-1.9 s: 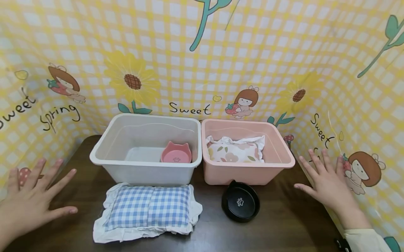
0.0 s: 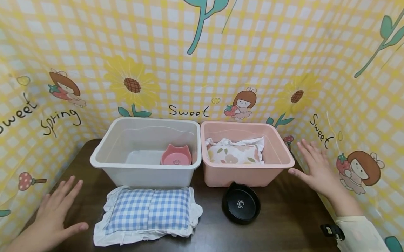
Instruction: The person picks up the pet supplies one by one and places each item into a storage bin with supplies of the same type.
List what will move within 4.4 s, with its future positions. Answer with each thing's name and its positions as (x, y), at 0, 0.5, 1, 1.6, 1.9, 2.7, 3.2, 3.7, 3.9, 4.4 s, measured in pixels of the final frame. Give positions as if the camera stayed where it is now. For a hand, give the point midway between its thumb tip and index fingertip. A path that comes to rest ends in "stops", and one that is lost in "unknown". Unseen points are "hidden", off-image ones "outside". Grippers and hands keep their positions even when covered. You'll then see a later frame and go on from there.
left hand: (83, 203) (87, 205) (99, 208) (108, 216) (112, 218) (116, 214) (115, 215) stops
right hand: (284, 156) (283, 154) (280, 153) (276, 154) stops

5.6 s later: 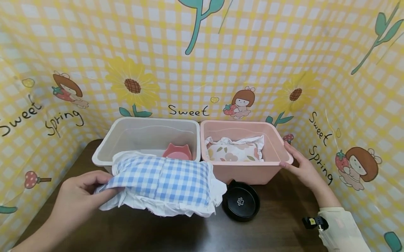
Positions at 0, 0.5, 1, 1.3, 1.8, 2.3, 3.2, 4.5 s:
blue gingham pillow with white frill: (162, 180) (168, 159) (175, 143) (184, 136) (197, 127) (209, 121) (231, 118) (251, 132)
left hand: (114, 186) (122, 166) (131, 147) (140, 136) (155, 124) (170, 116) (198, 110) (229, 121)

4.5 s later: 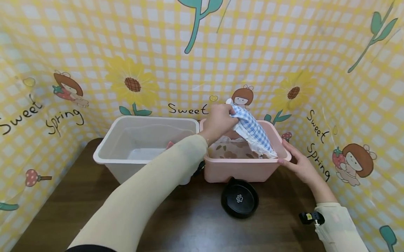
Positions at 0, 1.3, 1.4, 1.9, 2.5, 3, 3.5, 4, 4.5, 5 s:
blue gingham pillow with white frill: (249, 130) (242, 136) (240, 136) (233, 142) (232, 146) stops
left hand: (227, 119) (225, 131) (223, 131) (218, 131) (218, 133) (223, 141) (228, 153) (225, 169) (221, 182) (218, 190)

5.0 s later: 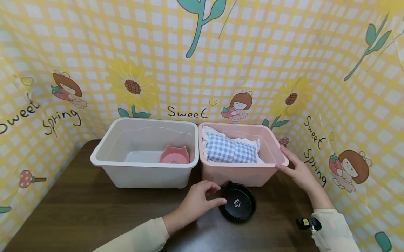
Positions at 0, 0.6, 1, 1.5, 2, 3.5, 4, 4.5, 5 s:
black pet bowl with paw print: (237, 203) (237, 203) (237, 203) (237, 204) (230, 217) (222, 211) (216, 204) (208, 191) (196, 175)
left hand: (217, 194) (218, 202) (220, 202) (218, 195) (217, 194) (217, 185) (214, 179) (206, 167) (195, 152)

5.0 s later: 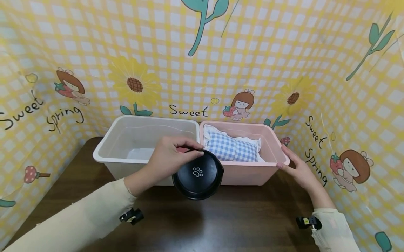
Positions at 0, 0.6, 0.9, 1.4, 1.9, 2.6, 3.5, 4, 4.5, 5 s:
black pet bowl with paw print: (198, 173) (182, 151) (170, 141) (144, 136) (135, 138) (137, 147) (139, 153) (143, 155) stops
left hand: (197, 150) (180, 130) (168, 120) (143, 117) (132, 122) (135, 132) (135, 141) (137, 137) (136, 132) (127, 131)

